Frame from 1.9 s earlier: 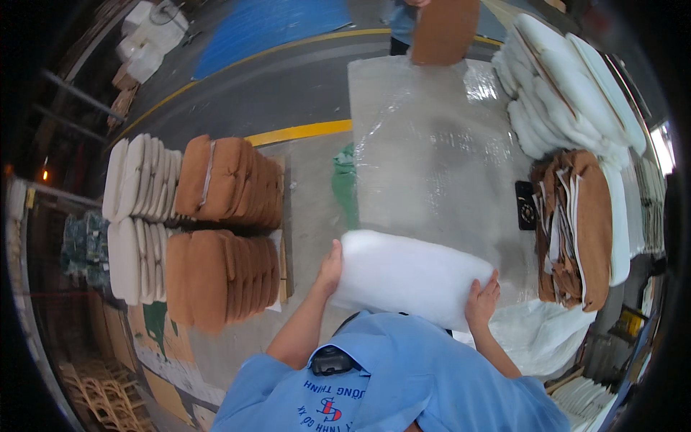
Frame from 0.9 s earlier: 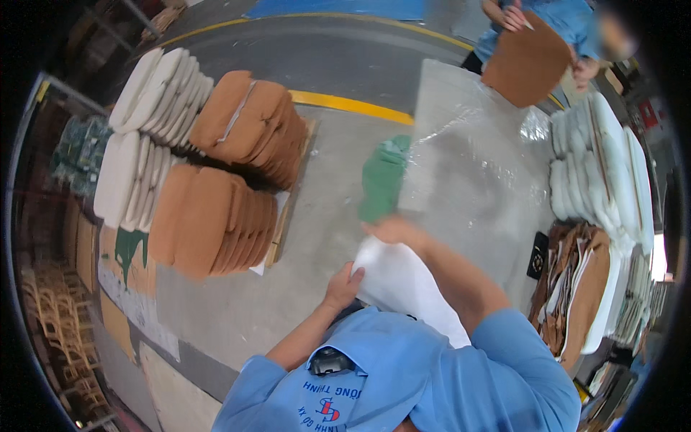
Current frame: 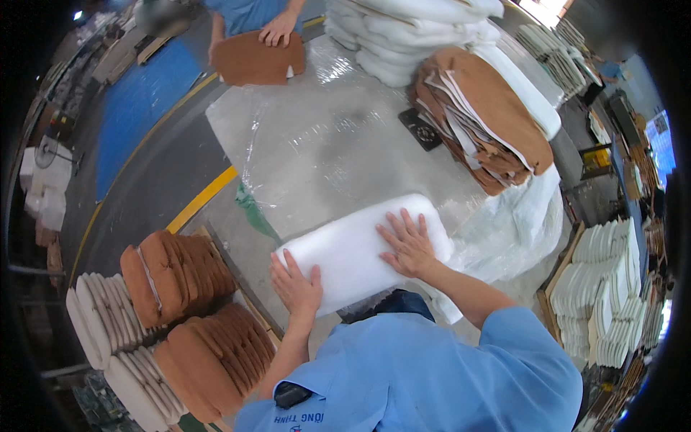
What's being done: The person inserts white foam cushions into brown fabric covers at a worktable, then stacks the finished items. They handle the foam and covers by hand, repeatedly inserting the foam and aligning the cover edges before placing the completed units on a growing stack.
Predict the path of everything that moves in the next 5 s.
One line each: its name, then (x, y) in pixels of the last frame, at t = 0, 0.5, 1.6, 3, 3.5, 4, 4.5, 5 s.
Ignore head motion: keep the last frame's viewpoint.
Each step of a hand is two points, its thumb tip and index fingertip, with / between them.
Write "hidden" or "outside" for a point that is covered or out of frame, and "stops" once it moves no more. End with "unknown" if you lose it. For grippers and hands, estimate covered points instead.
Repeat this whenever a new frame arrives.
white foam cushion: (361, 255) (362, 253) (355, 248) (358, 244) (348, 224) (356, 226) (365, 230) (367, 255)
left hand: (316, 266)/(285, 248) (275, 251)/(285, 254) (313, 254)/(279, 247) (264, 259)/(265, 259) (249, 239)/(272, 246) (339, 239)/(324, 205) (348, 250)/(347, 227) (356, 285)/(359, 263)
right hand: (382, 253)/(379, 225) (434, 200)/(428, 209) (398, 222)/(416, 191) (437, 222)/(440, 209) (440, 179)/(427, 191) (434, 186)/(418, 195) (478, 134)/(481, 132) (471, 92)/(472, 95)

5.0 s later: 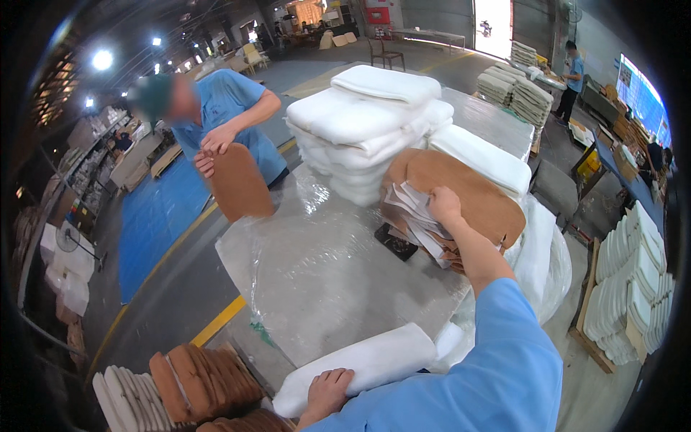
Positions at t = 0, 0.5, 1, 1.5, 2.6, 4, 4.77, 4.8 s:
brown fabric cover: (459, 192) (367, 232) (258, 261) (325, 328) (352, 311) (329, 277) (342, 372) (341, 376)
left hand: (351, 390)/(350, 373) (400, 305)/(377, 263) (290, 313)/(258, 313) (280, 314)/(290, 306) (296, 347)/(324, 302) (215, 272)/(295, 230) (285, 373)/(299, 364) (286, 375)/(299, 368)
right hand: (430, 192)/(433, 193) (324, 178)/(322, 186) (269, 183)/(265, 187) (314, 251)/(298, 249) (394, 274)/(384, 263) (325, 178)/(316, 168) (290, 299)/(283, 292) (276, 307)/(273, 299)

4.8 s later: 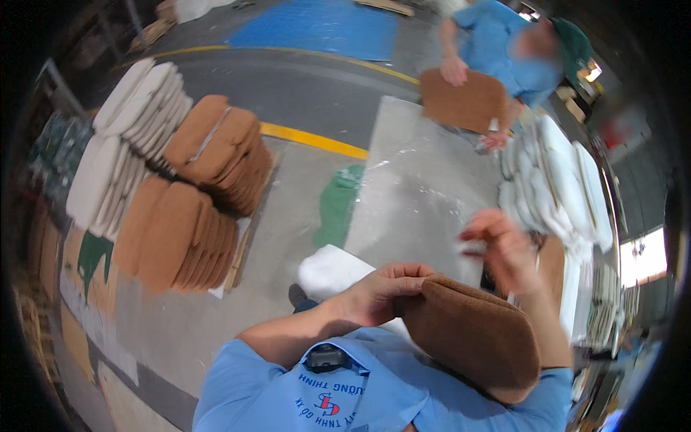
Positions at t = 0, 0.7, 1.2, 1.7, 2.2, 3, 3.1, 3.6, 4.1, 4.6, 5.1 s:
brown fabric cover: (471, 333) (383, 307) (382, 307) (359, 289) (376, 283) (385, 279) (391, 284) (393, 289) (373, 301) (425, 325) (403, 334)
left hand: (423, 278)/(434, 285) (316, 274)/(320, 265) (316, 294)/(330, 290) (303, 259)/(311, 260) (330, 254)/(328, 247) (343, 269)/(347, 241) (347, 268)/(351, 242) (341, 270)/(351, 258) (326, 269)/(335, 266) (428, 306)/(439, 333) (432, 327)/(437, 336)
right hand: (507, 239)/(478, 218) (345, 289)/(337, 285) (324, 283)/(327, 290) (307, 252)/(309, 253) (336, 236)/(333, 240) (427, 331)/(432, 324) (433, 349)/(437, 339) (448, 349)/(445, 336) (425, 364)/(427, 350) (395, 352)/(404, 342) (423, 385)/(439, 378)

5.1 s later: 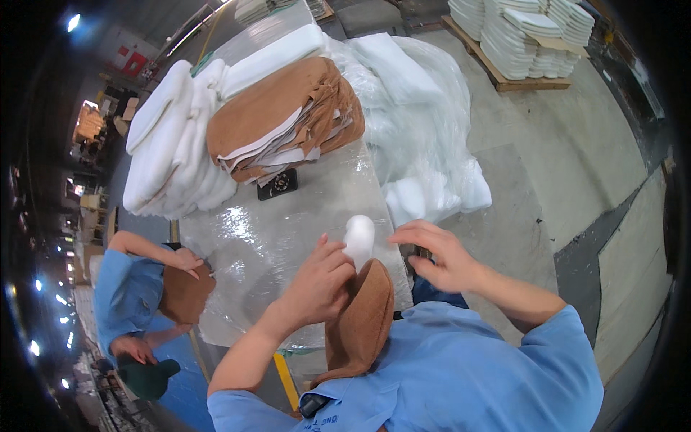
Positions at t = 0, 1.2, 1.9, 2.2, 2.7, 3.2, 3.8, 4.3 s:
white foam cushion: (358, 243) (358, 243) (358, 243) (358, 243) (358, 243) (358, 243) (357, 233) (357, 220)
brown fabric cover: (361, 322) (378, 335) (357, 334) (358, 329) (354, 323) (358, 322) (349, 303) (341, 268)
left hand: (341, 288)/(348, 279) (357, 300)/(366, 291) (361, 283)/(369, 275) (360, 280)/(372, 270) (368, 268)/(367, 264) (373, 272)/(368, 272) (361, 259)/(353, 255) (364, 223)/(359, 221)
right hand: (408, 264)/(390, 251) (377, 302)/(370, 299) (377, 294)/(377, 271) (379, 296)/(377, 288) (376, 288)/(380, 283) (380, 276)/(372, 280) (369, 253)/(371, 249) (367, 219)/(364, 219)

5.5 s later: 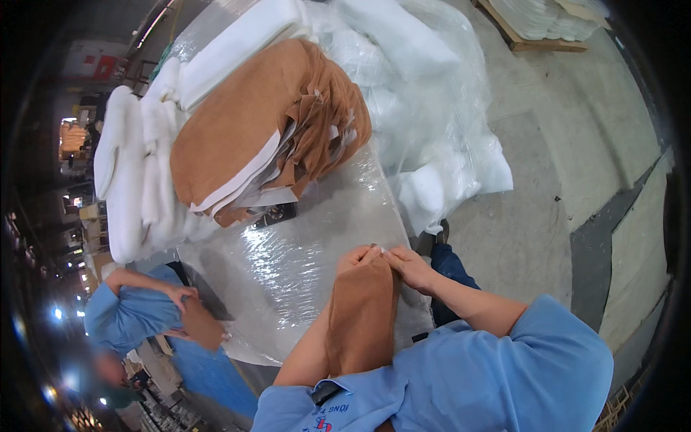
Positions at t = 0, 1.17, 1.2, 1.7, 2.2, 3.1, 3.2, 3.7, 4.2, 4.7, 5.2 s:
white foam cushion: hidden hidden hidden hidden hidden (373, 364) (373, 364) (285, 341) (268, 240) (394, 240) (388, 240)
brown fabric cover: (363, 313) (412, 316) (413, 317) (412, 319) (411, 317) (407, 317) (404, 323) (355, 284) (377, 255) (377, 302) (376, 306)
left hand: (379, 248)/(383, 258) (428, 251)/(422, 256) (427, 250)/(422, 255) (394, 283)/(388, 286) (381, 283)/(375, 282) (355, 373)/(355, 373) (398, 377)/(399, 374) (326, 342)/(321, 332) (290, 253)/(291, 252) (379, 286)/(372, 278) (377, 282)/(386, 277)
right hand: (384, 253)/(380, 261) (420, 247)/(421, 258) (420, 247)/(422, 257) (419, 251)/(408, 261) (413, 253)/(403, 263) (421, 216)/(424, 206) (397, 319)/(374, 291) (373, 348)/(352, 324) (393, 334)/(388, 305) (404, 373)/(399, 354) (407, 273)/(410, 269)

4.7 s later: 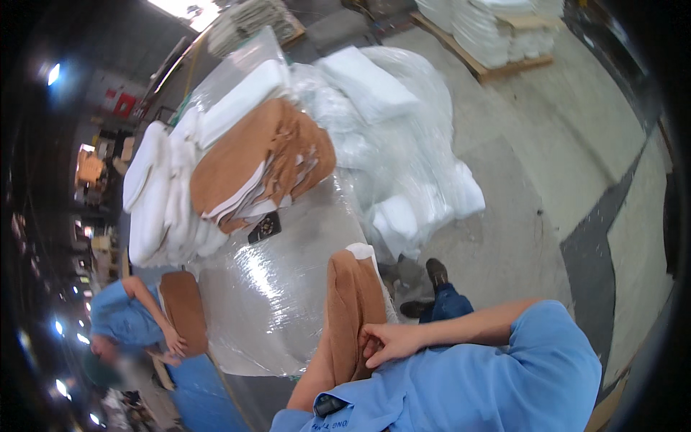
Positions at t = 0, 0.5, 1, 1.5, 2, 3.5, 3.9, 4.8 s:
white foam cushion: (362, 253) (360, 256) (369, 256) (388, 269) (396, 267) (385, 264) (379, 271) (393, 279)
brown fabric cover: (354, 313) (355, 319) (367, 318) (405, 334) (421, 331) (365, 327) (363, 333) (408, 346)
left hand: (345, 286)/(341, 282) (345, 284)/(354, 282) (349, 279)/(355, 277) (352, 280)/(359, 284) (352, 262)/(358, 269) (368, 252)/(370, 257) (369, 255)/(369, 258) (392, 263)/(389, 261)
right hand: (364, 358)/(362, 343) (367, 272)/(373, 273) (374, 270)/(381, 271) (393, 251)/(382, 264) (396, 266)/(390, 279) (396, 278)/(398, 278) (397, 255)/(395, 252) (404, 252)/(401, 254)

